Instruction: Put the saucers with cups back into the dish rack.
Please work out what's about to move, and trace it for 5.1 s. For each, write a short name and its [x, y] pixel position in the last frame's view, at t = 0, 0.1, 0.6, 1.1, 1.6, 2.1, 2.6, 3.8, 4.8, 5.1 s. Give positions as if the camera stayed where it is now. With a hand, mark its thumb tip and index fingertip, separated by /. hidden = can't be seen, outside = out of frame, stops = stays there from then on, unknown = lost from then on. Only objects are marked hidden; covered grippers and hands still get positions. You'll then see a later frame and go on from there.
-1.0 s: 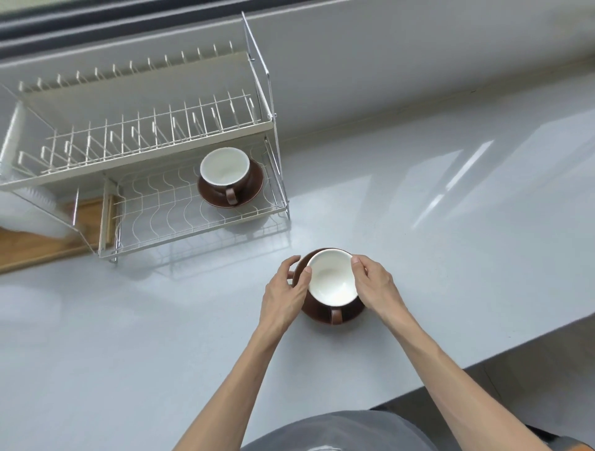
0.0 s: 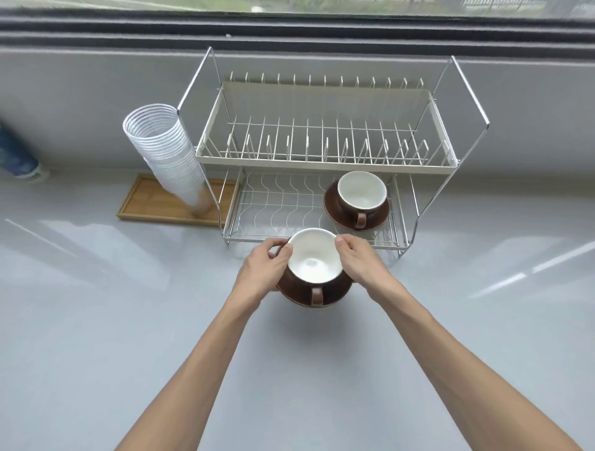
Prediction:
brown cup with saucer: [315, 266] [308, 255] [283, 213] [281, 203] stops
left hand: [289, 245]/[290, 241] [282, 233]/[283, 230] [260, 191]/[262, 193] [264, 178]/[260, 187] [264, 184]/[254, 183] [294, 235]/[288, 220] [347, 215]/[335, 188] [353, 195]/[340, 192] [276, 203]/[268, 185] [263, 191]/[249, 177]
right hand: [339, 236]/[339, 255] [332, 226]/[330, 245] [307, 189]/[303, 204] [302, 181]/[295, 186] [302, 181]/[300, 194] [317, 230]/[320, 229] [370, 212]/[380, 188] [386, 193]/[378, 195] [303, 197]/[309, 178] [295, 185]/[304, 179]

